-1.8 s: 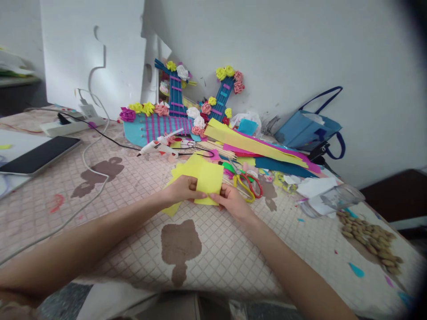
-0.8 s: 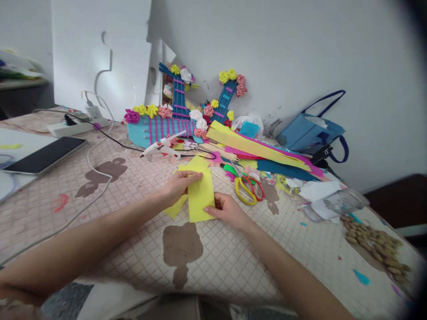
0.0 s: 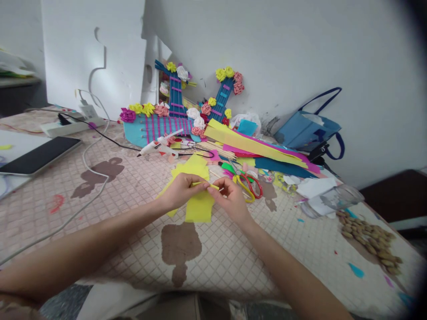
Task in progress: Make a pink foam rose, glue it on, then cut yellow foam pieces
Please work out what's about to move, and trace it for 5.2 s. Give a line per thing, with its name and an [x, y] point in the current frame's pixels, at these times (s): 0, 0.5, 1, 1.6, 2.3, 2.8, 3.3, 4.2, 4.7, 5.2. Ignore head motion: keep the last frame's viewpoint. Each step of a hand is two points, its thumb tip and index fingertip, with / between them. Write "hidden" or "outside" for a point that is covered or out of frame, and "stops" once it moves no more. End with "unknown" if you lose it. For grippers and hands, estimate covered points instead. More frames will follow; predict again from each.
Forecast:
yellow foam strip: [201, 204] [201, 204] [203, 202] [200, 203] [206, 196] [209, 193] [203, 197] [196, 207] [190, 214] [199, 194]
left hand: [210, 185]/[209, 190] [211, 187]/[208, 193] [210, 183]/[205, 194] [207, 177]/[204, 190] [211, 198]/[205, 200] [208, 196]/[208, 200] [203, 172]/[212, 193] [211, 189]/[209, 190] [210, 191]/[204, 192] [205, 192]/[198, 193]
right hand: [210, 189]/[214, 189] [213, 188]/[217, 190] [216, 183]/[217, 188] [217, 182]/[214, 186] [223, 180]/[225, 184] [224, 182]/[226, 172] [218, 187]/[222, 188] [211, 191]/[213, 195] [207, 196]/[208, 200] [225, 181]/[223, 187]

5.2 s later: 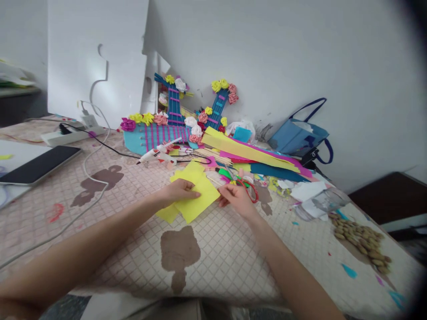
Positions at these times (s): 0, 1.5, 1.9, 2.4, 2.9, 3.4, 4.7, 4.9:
yellow foam strip: [197, 200] [195, 210] [194, 210] [197, 195] [196, 190] [193, 177] [186, 172] [186, 172]
scissors with red and yellow handles: [243, 186] [243, 186] [243, 186] [238, 189] [236, 191] [238, 175] [218, 199] [218, 199]
left hand: [203, 197]/[197, 199] [208, 194]/[202, 200] [207, 194]/[201, 202] [202, 195]/[196, 200] [200, 190]/[196, 193] [196, 178]/[196, 181] [186, 167]/[185, 163] [186, 167]/[185, 164]
right hand: [222, 187]/[221, 192] [213, 195]/[216, 202] [213, 195]/[214, 201] [240, 190]/[247, 189] [234, 195]/[240, 192] [239, 182]/[236, 182] [234, 188]/[212, 210] [234, 188]/[212, 209]

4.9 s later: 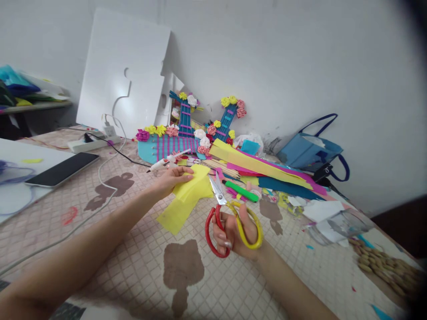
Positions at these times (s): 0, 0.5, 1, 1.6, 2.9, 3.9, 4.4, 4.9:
yellow foam strip: [193, 183] [194, 184] [192, 187] [192, 188] [192, 191] stops
scissors with red and yellow handles: [227, 214] [227, 215] [226, 217] [227, 215] [228, 217] [228, 217] [228, 217] [234, 210]
left hand: [194, 178]/[193, 174] [193, 179]/[192, 175] [192, 185]/[192, 183] [191, 186]/[193, 183] [192, 190]/[193, 188] [195, 195]/[196, 193] [194, 195]/[195, 195] [193, 192]/[195, 189]

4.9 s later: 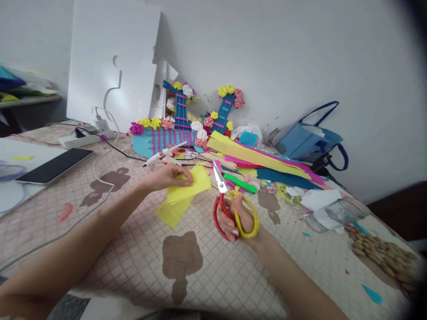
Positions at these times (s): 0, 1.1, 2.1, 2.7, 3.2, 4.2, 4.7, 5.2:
yellow foam strip: [174, 209] [174, 209] [180, 180] [202, 192] [209, 198] [200, 217] [203, 219] [214, 203]
scissors with red and yellow handles: [230, 201] [244, 194] [249, 198] stops
left hand: [190, 185]/[192, 183] [183, 184]/[180, 178] [183, 170]/[180, 171] [203, 182]/[201, 181] [207, 190]/[202, 189] [210, 199]/[207, 193] [212, 200]/[206, 200] [213, 207]/[207, 209]
right hand: [238, 195]/[220, 209] [247, 195]/[254, 191] [247, 190]/[249, 192] [223, 198]/[215, 195] [220, 196]/[220, 193] [217, 198]/[214, 200] [214, 201]/[216, 202] [223, 193]/[220, 193]

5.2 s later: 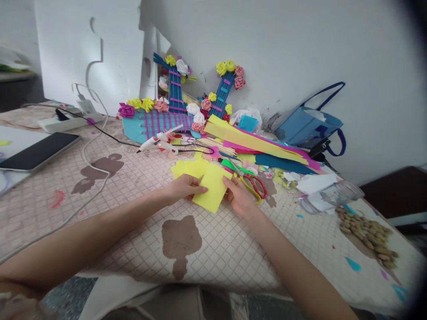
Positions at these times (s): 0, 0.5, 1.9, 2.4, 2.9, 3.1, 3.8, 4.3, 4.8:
yellow foam strip: [212, 188] [210, 181] [208, 199] [209, 204] [208, 203] [207, 201] [200, 199] [191, 205] [194, 202]
left hand: [211, 192]/[205, 194] [210, 188]/[202, 187] [203, 201]/[192, 200] [205, 207]/[196, 207] [204, 205]/[195, 205] [203, 203]/[194, 203] [201, 197]/[197, 198] [210, 186]/[205, 189] [208, 184]/[200, 191]
right hand: [222, 178]/[219, 178] [211, 191]/[211, 190] [225, 179]/[222, 184] [220, 182]/[219, 190] [221, 182]/[220, 189] [221, 184]/[222, 190] [219, 190]/[222, 196] [211, 191]/[212, 197] [214, 187]/[215, 194]

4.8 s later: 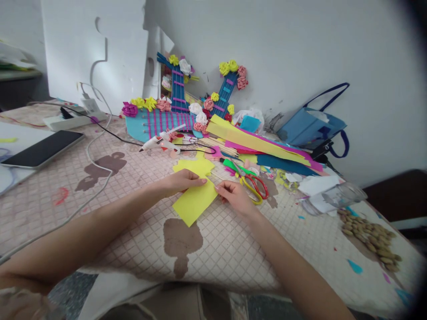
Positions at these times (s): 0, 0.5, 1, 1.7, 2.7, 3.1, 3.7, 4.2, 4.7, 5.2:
yellow foam strip: [195, 201] [193, 200] [199, 199] [200, 201] [200, 180] [197, 178] [189, 170] [185, 166] [186, 168] [186, 173]
scissors with red and yellow handles: [249, 184] [249, 184] [249, 184] [249, 184] [248, 186] [248, 185] [242, 175] [224, 196] stops
left hand: [210, 184]/[201, 190] [210, 178]/[203, 187] [209, 196]/[200, 196] [208, 200]/[202, 201] [202, 182]/[205, 178] [201, 175]/[202, 173] [193, 163]/[193, 161] [188, 157]/[188, 155] [190, 160]/[190, 158] [189, 170]/[191, 168]
right hand: [215, 186]/[217, 193] [215, 187]/[215, 193] [215, 185]/[215, 189] [216, 183]/[216, 187] [242, 179]/[247, 180] [245, 186]/[254, 183] [244, 180]/[230, 179] [237, 182]/[210, 207] [236, 182]/[208, 207] [234, 183]/[207, 210]

